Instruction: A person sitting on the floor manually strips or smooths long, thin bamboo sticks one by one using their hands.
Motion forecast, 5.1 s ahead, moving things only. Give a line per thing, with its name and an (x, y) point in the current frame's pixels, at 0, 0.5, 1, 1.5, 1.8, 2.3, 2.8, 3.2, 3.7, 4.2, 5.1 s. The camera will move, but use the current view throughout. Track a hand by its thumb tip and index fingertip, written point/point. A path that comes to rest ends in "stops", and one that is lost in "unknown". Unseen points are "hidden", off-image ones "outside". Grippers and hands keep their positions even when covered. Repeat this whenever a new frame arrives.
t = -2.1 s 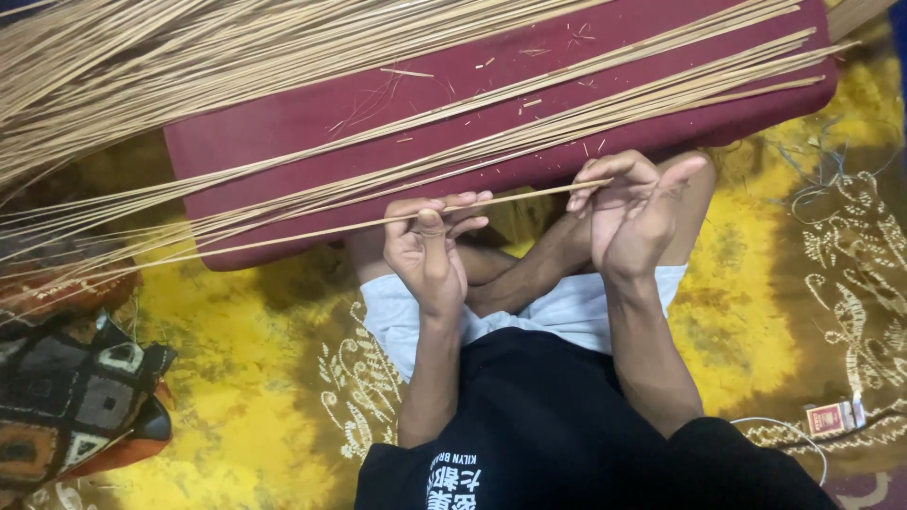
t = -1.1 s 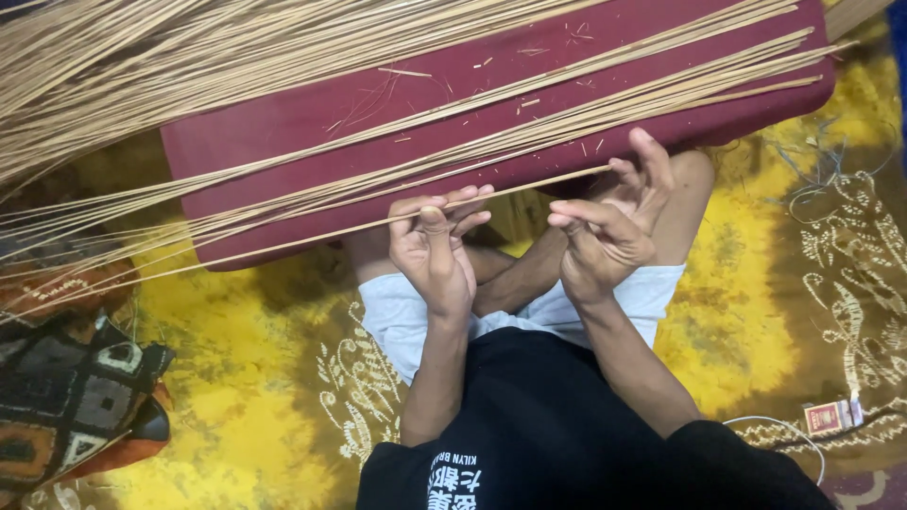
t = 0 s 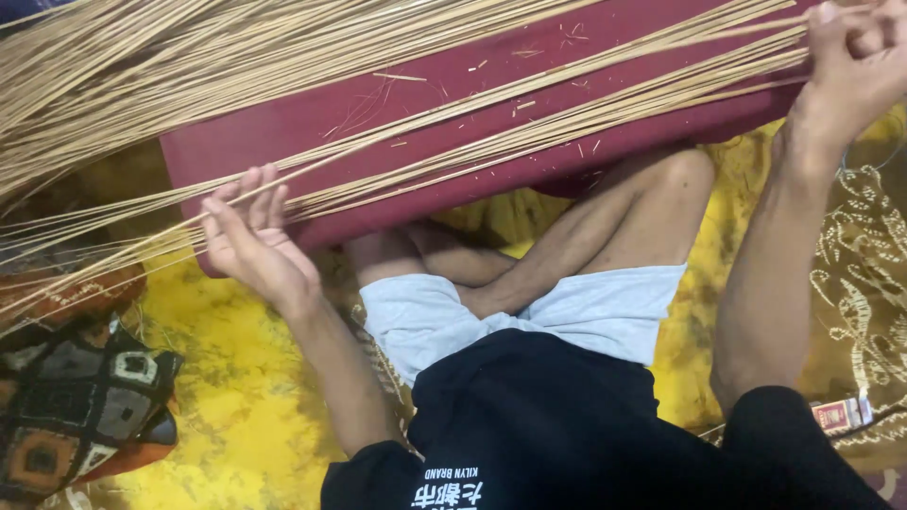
left hand: (216, 196)/(231, 180) (233, 181)/(236, 197) (304, 164)/(294, 146) (313, 166)/(305, 153) (302, 155)/(297, 149) (303, 156)/(299, 150) (318, 166)/(306, 157) (308, 162)/(304, 159) (304, 156)/(300, 148) (303, 152)/(299, 157) (300, 147)/(297, 152)
right hand: (828, 10)/(865, 7) outside (647, 81)/(642, 41) (647, 65)/(652, 56) (636, 73)/(642, 53) (636, 60)/(641, 48) (629, 76)/(634, 62) (626, 74)/(636, 63) (629, 55)/(632, 49) (621, 63)/(628, 54) (624, 56)/(631, 54)

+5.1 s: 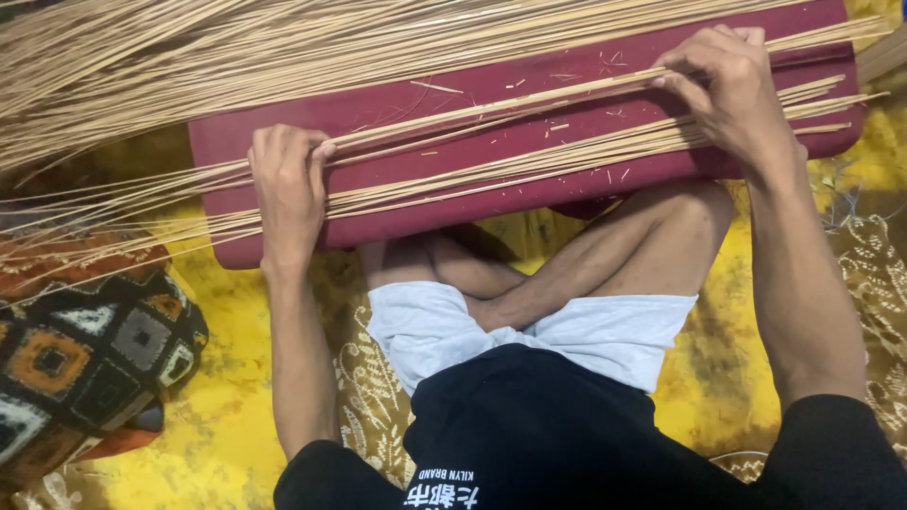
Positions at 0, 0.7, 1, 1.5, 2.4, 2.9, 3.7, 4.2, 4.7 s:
thin bamboo stick: hidden hidden hidden hidden hidden hidden hidden (457, 59) (481, 35)
left hand: (331, 142)/(328, 146) (332, 142)/(328, 143) (332, 146)/(330, 138) (335, 146)/(331, 136) (336, 146)/(333, 139) (336, 149)/(331, 144) (358, 165)/(335, 140) (315, 97)/(316, 91) (264, 63)/(288, 53)
right hand: (655, 80)/(662, 78) (654, 73)/(661, 72) (656, 71)/(662, 67) (655, 69)/(660, 65) (666, 55)/(671, 65) (660, 73)/(669, 70) (644, 107)/(651, 69) (598, 24)/(605, 12) outside

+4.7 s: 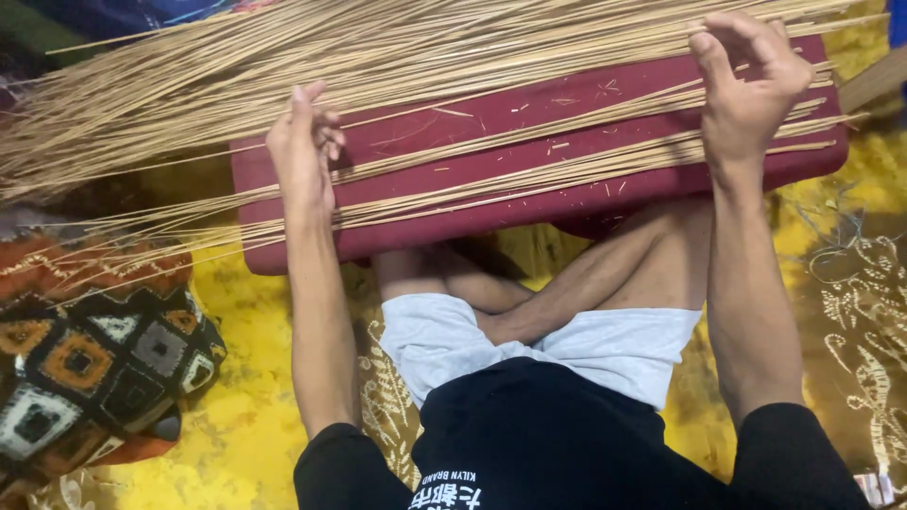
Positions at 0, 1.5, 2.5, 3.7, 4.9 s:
thin bamboo stick: (496, 68) (666, 203) (701, 176) (662, 195) (615, 211)
left hand: (303, 92)/(323, 83) (334, 223)/(362, 214) (394, 227)/(434, 222) (462, 220)/(487, 229) (422, 236)/(453, 231)
right hand: (695, 27)/(706, 18) (608, 185)/(593, 179) (596, 175)/(581, 187) (564, 203)/(547, 209) (583, 208)/(555, 210)

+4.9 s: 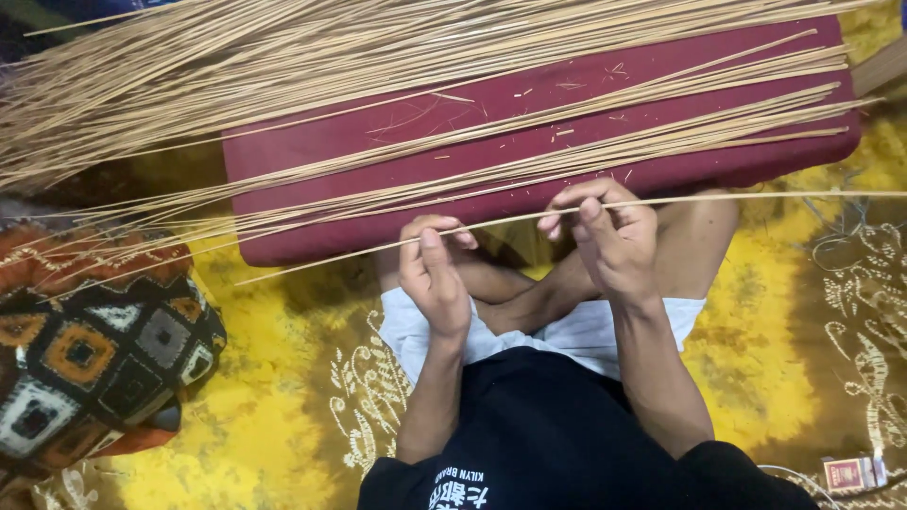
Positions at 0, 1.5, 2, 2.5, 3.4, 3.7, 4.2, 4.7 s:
thin bamboo stick: (624, 204) (526, 219) (508, 224) (480, 234) (475, 233) (467, 233) stops
left hand: (422, 229)/(454, 224) (441, 223)/(462, 230) (440, 223)/(460, 228) (464, 229)/(479, 234) (463, 230)/(479, 232) (448, 228)/(466, 232) (441, 227)/(461, 231) (479, 224)/(493, 229)
right hand: (590, 200)/(561, 202) (565, 208)/(552, 214) (574, 215)/(556, 222) (566, 219)/(550, 221) (572, 214)/(558, 214) (539, 241)/(537, 220) (594, 204)/(582, 210) (561, 222)/(553, 227)

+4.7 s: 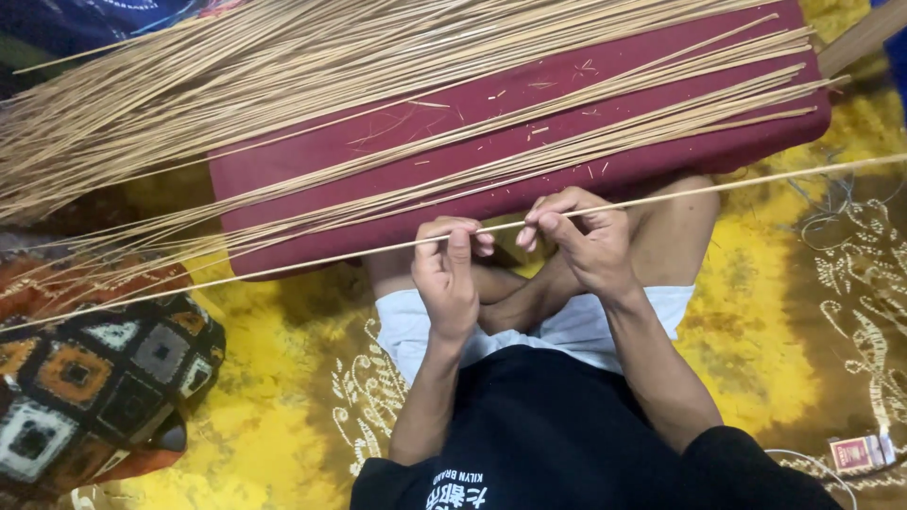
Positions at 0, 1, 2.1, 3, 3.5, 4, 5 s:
thin bamboo stick: (446, 237) (395, 238) (317, 245) (301, 241) (298, 261) (289, 255) (277, 267)
left hand: (459, 225)/(474, 229) (430, 222)/(444, 218) (432, 223)/(438, 222) (439, 220)/(443, 220) (434, 209)/(443, 212) (419, 202)/(427, 203) (414, 194)/(420, 196)
right hand: (542, 218)/(535, 223) (556, 208)/(544, 210) (559, 212)/(544, 211) (554, 214)/(541, 203) (606, 186)/(559, 164) (600, 158)/(568, 176) (573, 180)/(526, 151)

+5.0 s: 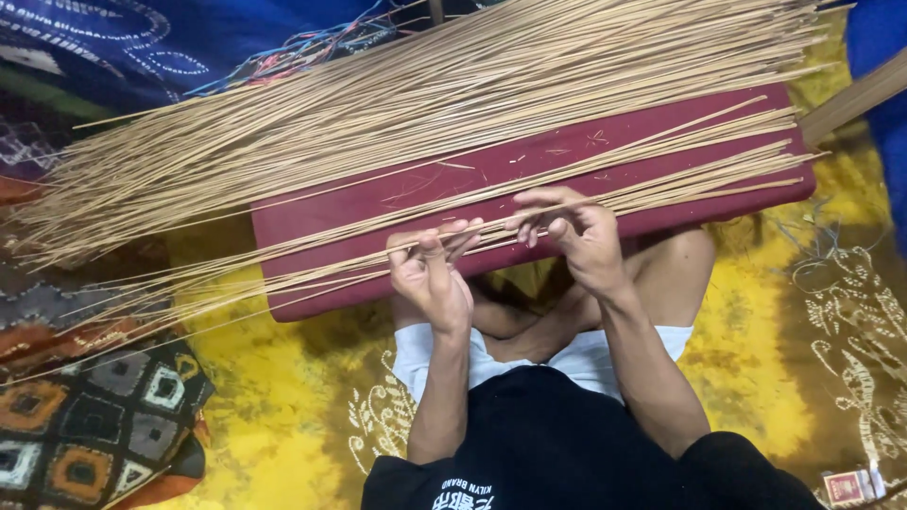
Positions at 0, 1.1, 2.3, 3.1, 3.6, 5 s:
thin bamboo stick: (298, 295) (317, 232) (459, 197) hidden hidden hidden
thin bamboo stick: hidden hidden hidden hidden (462, 137) (673, 197)
left hand: (420, 234)/(426, 236) (497, 209)/(473, 199) (335, 222)/(330, 230) (372, 192)/(358, 184) (399, 166)/(402, 164) (432, 245)/(451, 238)
right hand: (558, 224)/(520, 200) (549, 206)/(544, 205) (712, 112)/(730, 113) (586, 128)/(587, 115) (561, 102)/(558, 100) (680, 180)/(668, 171)

